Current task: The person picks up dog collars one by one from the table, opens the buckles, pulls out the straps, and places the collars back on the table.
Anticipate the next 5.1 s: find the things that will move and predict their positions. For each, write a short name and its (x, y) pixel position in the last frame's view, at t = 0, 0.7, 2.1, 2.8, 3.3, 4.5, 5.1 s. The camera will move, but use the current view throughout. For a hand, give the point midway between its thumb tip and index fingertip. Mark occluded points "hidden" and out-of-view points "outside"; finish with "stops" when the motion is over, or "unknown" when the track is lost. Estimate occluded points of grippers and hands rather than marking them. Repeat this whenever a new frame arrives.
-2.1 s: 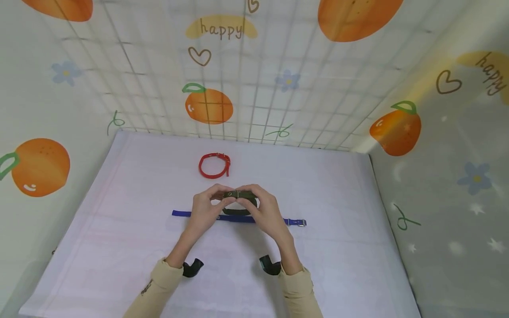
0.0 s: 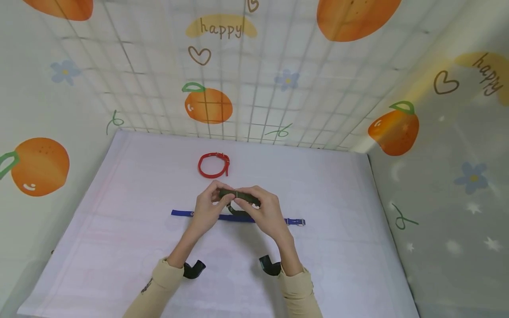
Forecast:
left hand: (250, 192) (247, 190) (250, 190) (255, 196) stops
right hand: (253, 195) (254, 194) (260, 189) (259, 194) (257, 197) (264, 195) (262, 192)

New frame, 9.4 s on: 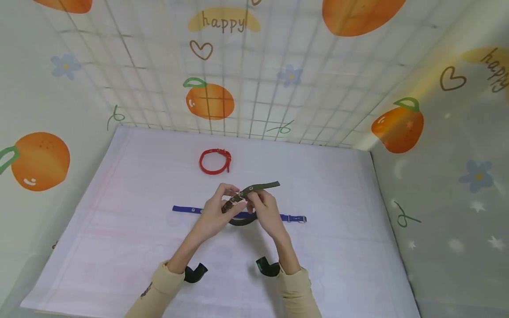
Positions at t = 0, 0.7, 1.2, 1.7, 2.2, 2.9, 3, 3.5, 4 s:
right hand: (264, 195) (272, 193) (271, 191) (273, 189) (271, 191) (280, 188) (280, 188) (276, 191) (270, 193)

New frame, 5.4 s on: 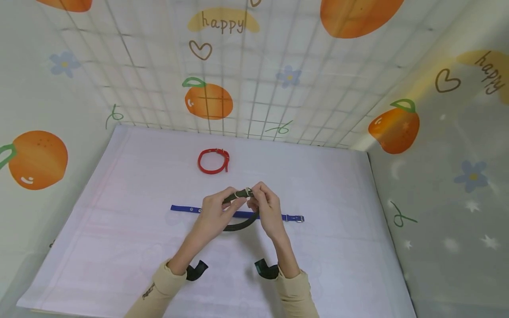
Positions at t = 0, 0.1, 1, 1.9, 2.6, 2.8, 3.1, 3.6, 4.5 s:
dark green dog collar: (239, 208) (240, 209) (241, 223) (246, 189) (241, 202) (241, 205) stops
left hand: (262, 198) (261, 198) (246, 193) (201, 180) (199, 191) (197, 192) (196, 192) (195, 194) (205, 176)
right hand: (269, 192) (269, 191) (287, 185) (322, 186) (310, 200) (307, 204) (306, 206) (307, 206) (300, 182)

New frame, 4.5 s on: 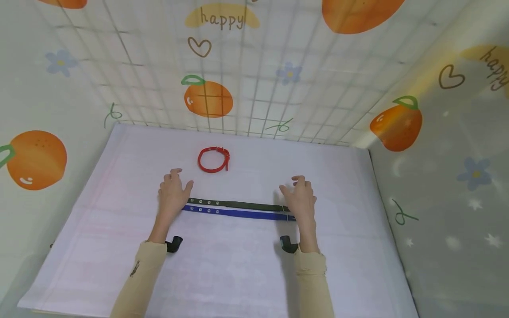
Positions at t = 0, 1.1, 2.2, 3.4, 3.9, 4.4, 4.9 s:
red dog collar: (213, 160) (213, 160) (216, 160) (221, 173) (226, 188) (231, 194) (230, 191)
left hand: (205, 175) (220, 156) (222, 158) (228, 167) (235, 175) (243, 181) (245, 183)
right hand: (301, 181) (249, 161) (245, 160) (251, 168) (254, 181) (257, 187) (252, 185)

